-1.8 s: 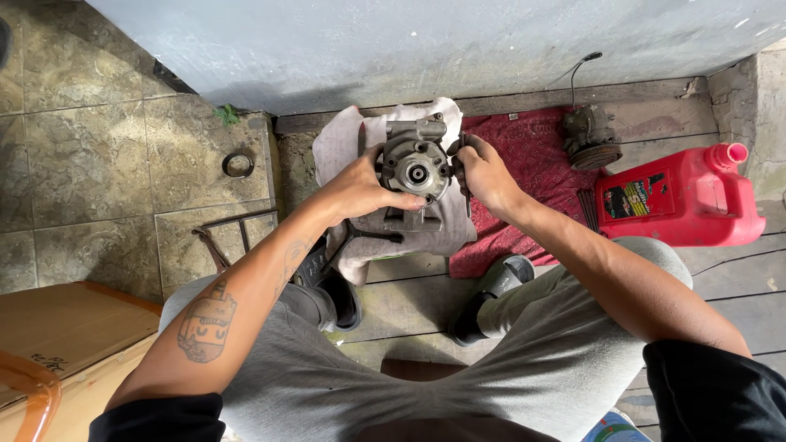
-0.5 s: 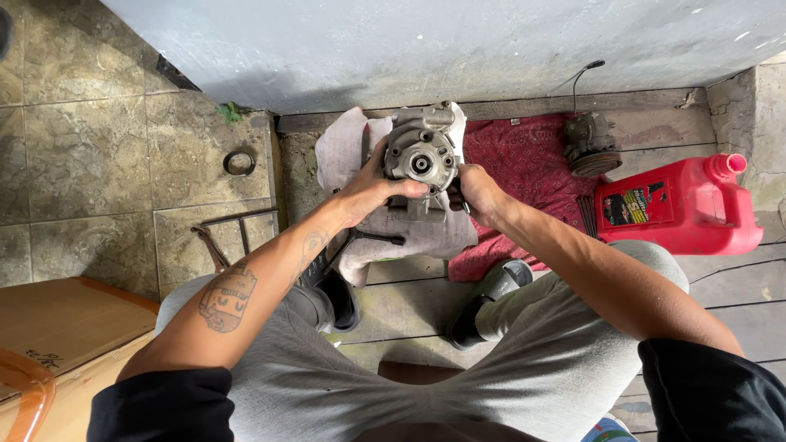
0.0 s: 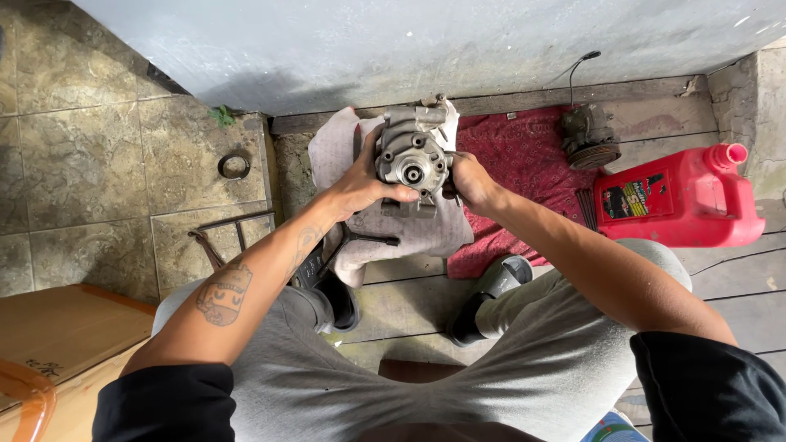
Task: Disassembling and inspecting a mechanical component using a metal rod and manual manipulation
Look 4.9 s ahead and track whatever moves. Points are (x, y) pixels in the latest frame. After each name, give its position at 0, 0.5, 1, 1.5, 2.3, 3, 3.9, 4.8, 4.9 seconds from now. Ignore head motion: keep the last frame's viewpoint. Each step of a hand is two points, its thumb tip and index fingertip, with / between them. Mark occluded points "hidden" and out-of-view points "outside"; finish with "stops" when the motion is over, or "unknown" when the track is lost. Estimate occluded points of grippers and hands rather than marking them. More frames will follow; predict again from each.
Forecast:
silver metal compressor: (413, 163) (412, 167) (412, 166) (410, 163) (411, 198) stops
long metal bolt: hidden hidden hidden hidden (416, 121) (397, 58) (429, 120) (461, 148) (464, 143)
left hand: (420, 195)/(391, 125) (414, 206)/(387, 129) (411, 208)/(383, 129) (398, 211)/(370, 123) (432, 132)/(436, 122) (349, 51)/(351, 39) (437, 116)/(423, 62) (469, 148)/(462, 143) (466, 143)/(461, 135)
right hand: (436, 160)/(433, 172) (441, 162)/(434, 170) (445, 159)/(437, 168) (456, 153)/(446, 161) (429, 144)/(427, 161) (465, 115)/(456, 104) (430, 167)/(423, 151) (444, 122)/(451, 106) (441, 125)/(443, 111)

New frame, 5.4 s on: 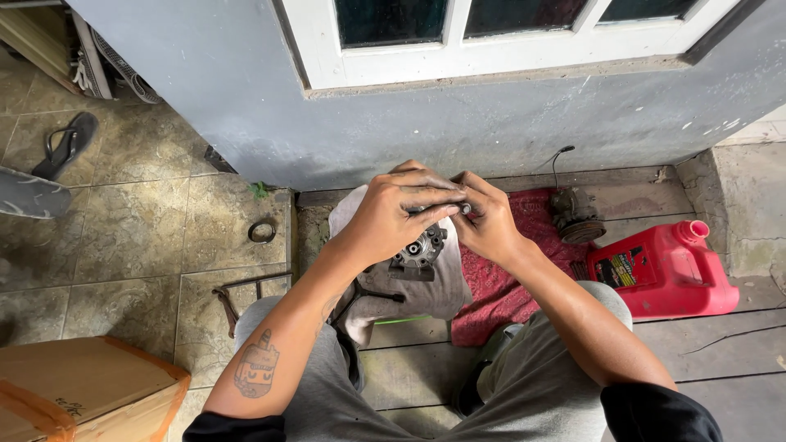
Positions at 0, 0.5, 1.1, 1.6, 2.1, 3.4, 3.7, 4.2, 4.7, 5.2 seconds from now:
long metal bolt: (465, 209) (433, 176) (417, 167) (419, 168) (429, 188) (452, 185) (437, 185) (432, 200) (448, 226) (452, 162)
left hand: (451, 205)/(462, 198) (436, 178)/(430, 170) (422, 170)/(418, 163) (428, 172)/(422, 165) (435, 176)/(406, 145) (410, 186)/(410, 177) (408, 186)/(403, 167) (434, 211)/(419, 188) (457, 225)/(447, 216) (422, 174)/(411, 152)
right hand: (446, 197)/(441, 199) (456, 205)/(448, 189) (449, 258)/(448, 252) (452, 220)/(456, 218) (441, 215)/(437, 204) (490, 194)/(495, 187) (467, 203)/(474, 192) (441, 203)/(426, 211) (442, 189)/(435, 195) (510, 162)/(510, 149)

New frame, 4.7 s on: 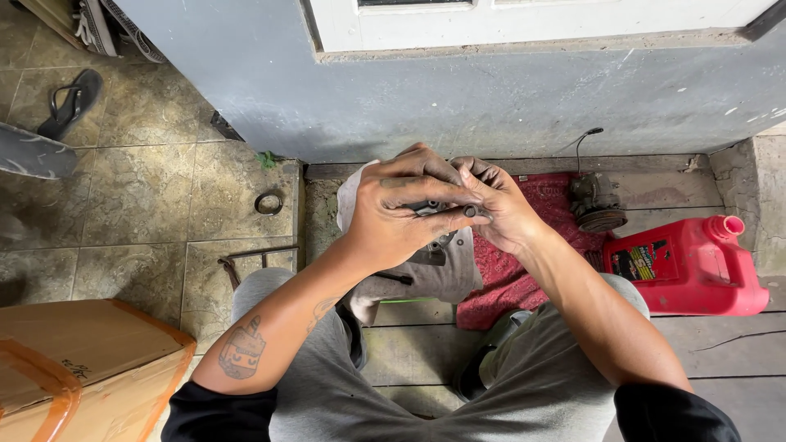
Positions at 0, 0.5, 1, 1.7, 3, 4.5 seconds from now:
long metal bolt: (469, 211) (478, 142) (477, 184) (473, 183) (465, 192) (488, 199)
left hand: (482, 212)/(472, 202) (446, 154)/(436, 129) (390, 111)/(455, 144) (462, 185)/(464, 180) (455, 166)/(471, 154) (455, 186)/(474, 183)
right hand: (464, 171)/(456, 177) (540, 146)/(542, 131) (525, 160)/(536, 144) (574, 169)/(518, 139) (481, 237)/(467, 239) (491, 205)/(508, 204)

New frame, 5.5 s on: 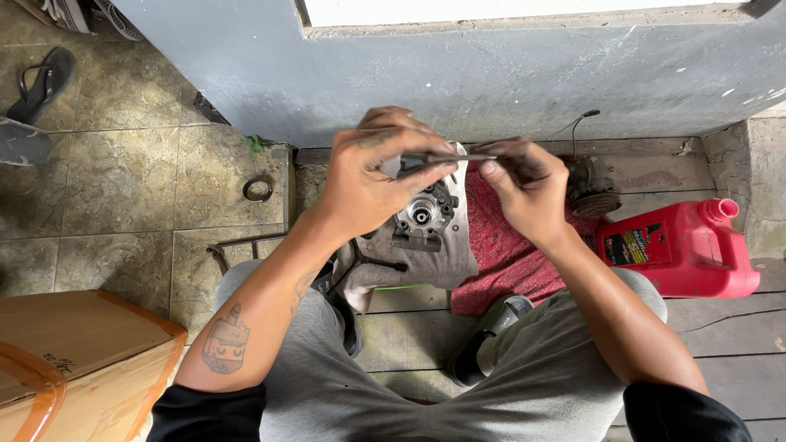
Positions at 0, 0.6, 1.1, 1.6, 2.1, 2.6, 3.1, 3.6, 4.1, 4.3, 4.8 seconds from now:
long metal bolt: (459, 158) (484, 208) (470, 198) (438, 154) (403, 134) (400, 131) (404, 140) (402, 144) (399, 151) (401, 153) (421, 192)
small metal washer: (456, 227) (456, 227) (456, 227) (456, 227) (456, 227) (453, 219) (457, 203) (495, 165) (541, 127) (526, 136) (494, 138)
left hand: (445, 163)/(444, 153) (481, 204)/(484, 203) (478, 195)/(472, 191) (453, 153)/(434, 142) (392, 111)/(374, 89) (372, 104)/(355, 93) (381, 113)/(364, 100) (378, 116)/(362, 103) (372, 115)/(356, 111) (375, 115)/(359, 111) (427, 152)/(422, 133)
right hand: (481, 163)/(489, 153) (462, 174)/(458, 162) (477, 177)/(463, 161) (459, 184)/(446, 179) (483, 205)/(477, 195) (459, 226)/(457, 216) (471, 209)/(467, 204) (487, 189)/(482, 171) (498, 161)/(489, 152) (488, 159)/(486, 137) (466, 171)/(468, 156)

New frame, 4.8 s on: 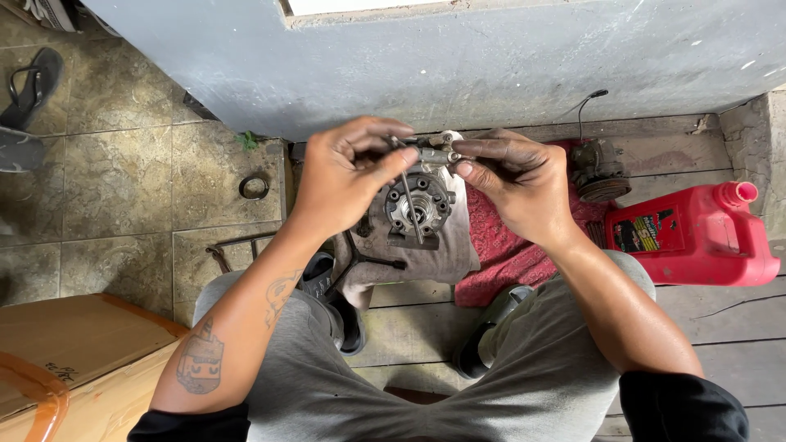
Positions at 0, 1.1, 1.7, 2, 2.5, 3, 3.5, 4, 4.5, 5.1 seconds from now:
long metal bolt: (408, 193) (424, 203) (425, 204) (423, 224) (424, 227) (425, 232) (431, 230) (402, 138) (426, 148) (442, 162)
small metal washer: (454, 158) (446, 166) (442, 165) (440, 173) (437, 172) (443, 178) (466, 172) (465, 165) (456, 157) hidden
left hand: (412, 150)/(407, 130) (439, 176)/(444, 158) (430, 164)/(438, 152) (435, 172)/(441, 163) (436, 170)/(442, 159) (439, 173)/(445, 165) (434, 162)/(440, 156) (343, 102)/(335, 95) (378, 133)/(363, 127) (434, 170)/(419, 163)
right hand: (456, 168)/(457, 153) (452, 174)/(454, 159) (453, 168)/(449, 159) (441, 175)/(443, 160) (438, 176)/(441, 161) (435, 184)/(435, 165) (453, 175)/(451, 158) (451, 167)/(454, 150) (450, 164)/(454, 148) (448, 177)/(452, 164)

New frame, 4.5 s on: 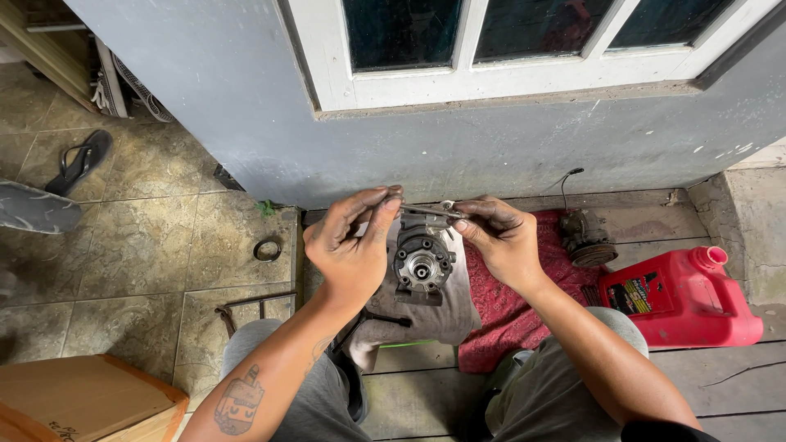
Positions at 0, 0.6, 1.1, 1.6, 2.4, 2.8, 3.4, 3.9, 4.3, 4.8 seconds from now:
long metal bolt: (430, 211) (443, 222) (445, 224) (446, 225) (444, 229) (426, 236) (429, 243) (426, 256) (425, 249) (426, 245)
left hand: (393, 200)/(381, 195) (437, 228)/(425, 222) (447, 227)/(452, 216) (447, 236)/(444, 223) (442, 240)/(441, 226) (417, 244)/(420, 232) (423, 248)/(427, 240) (416, 268)/(422, 257) (419, 257)/(426, 249) (426, 250)/(427, 241)
right hand: (450, 224)/(453, 211) (449, 235)/(451, 224) (450, 236)/(454, 225) (445, 239)/(456, 217) (450, 236)/(459, 235) (453, 227)/(448, 228) (443, 245)/(434, 242) stops

